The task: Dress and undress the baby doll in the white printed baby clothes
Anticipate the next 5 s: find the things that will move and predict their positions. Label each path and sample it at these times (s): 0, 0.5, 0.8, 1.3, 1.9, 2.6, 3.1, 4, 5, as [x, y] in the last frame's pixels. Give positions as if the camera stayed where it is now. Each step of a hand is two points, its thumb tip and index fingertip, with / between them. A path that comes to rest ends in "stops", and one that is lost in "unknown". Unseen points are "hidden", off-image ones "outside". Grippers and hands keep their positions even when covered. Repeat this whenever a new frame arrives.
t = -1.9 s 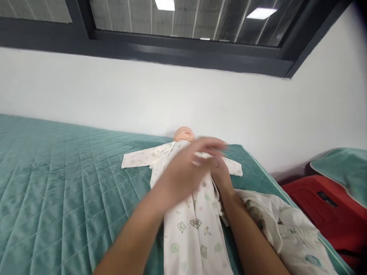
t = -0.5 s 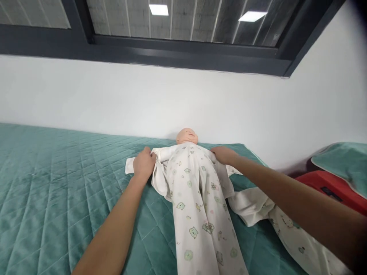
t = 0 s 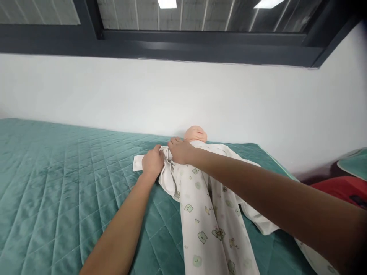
baby doll: [199, 157] [205, 157] [210, 156] [204, 156] [203, 158] [203, 158] [203, 158] [195, 158] [188, 156]
white baby wrap shirt: [170, 172] [172, 173] [174, 174] [175, 176] [175, 177] [174, 177] [239, 167] [247, 173] [241, 179]
left hand: [160, 151]/[161, 147] [158, 151]/[162, 145] [154, 155]/[158, 152] [162, 156]/[166, 147] [171, 158]/[170, 146] [164, 157]/[164, 150] [166, 160]/[166, 153] [230, 160]/[229, 158] [229, 157]/[229, 154]
right hand: [172, 158]/[170, 148] [176, 153]/[176, 148] [185, 148]/[184, 143] [177, 152]/[176, 148] [220, 149]/[219, 149] [237, 157]/[238, 156] [236, 156]/[235, 162] [243, 158]/[238, 160] [246, 161]/[240, 157]

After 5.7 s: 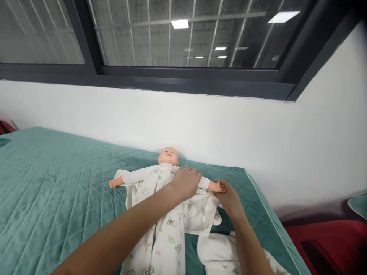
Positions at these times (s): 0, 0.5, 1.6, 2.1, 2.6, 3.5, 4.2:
baby doll: [163, 178] [166, 181] [170, 181] stops
white printed baby pants: [162, 237] [162, 237] [160, 202] [160, 205] [160, 213] [161, 232] [150, 264]
white baby wrap shirt: [201, 210] [201, 201] stops
left hand: [194, 183]/[196, 179] [148, 211]/[143, 199] [172, 171]/[172, 165] [169, 174]/[173, 176] [173, 185]/[176, 189] [138, 200]/[135, 212] [135, 218]/[144, 202]
right hand: [216, 190]/[215, 182] [212, 188]/[218, 178] [176, 201]/[182, 179] [174, 206]/[186, 177] [173, 202]/[180, 184] [186, 207]/[180, 209] [181, 206]/[178, 208]

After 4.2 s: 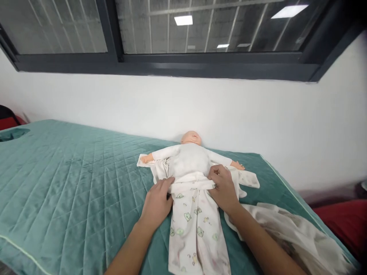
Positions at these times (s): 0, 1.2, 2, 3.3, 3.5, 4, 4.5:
white printed baby pants: [195, 225] [189, 217] [182, 225] outside outside outside outside
left hand: [167, 193]/[174, 179] [163, 189]/[171, 180] [159, 220]/[168, 211] unknown
right hand: [211, 181]/[209, 182] [205, 201]/[213, 206] outside/[200, 228] unknown

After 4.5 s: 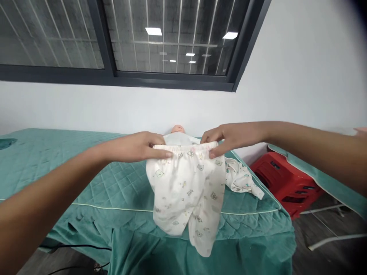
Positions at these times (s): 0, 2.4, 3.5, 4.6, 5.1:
baby doll: [178, 140] hidden [119, 141] stops
white printed baby pants: [188, 191] [153, 178] stops

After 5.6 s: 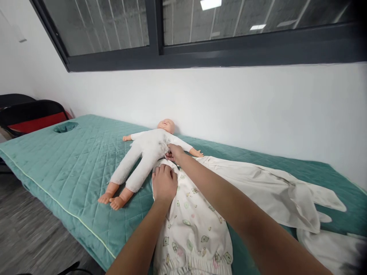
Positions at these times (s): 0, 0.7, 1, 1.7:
white printed baby pants: [192, 224] [192, 224] [192, 224] [186, 216]
left hand: [172, 171]/[172, 173] [172, 172]/[172, 173] [171, 172]/[171, 173] [180, 207]/[166, 199]

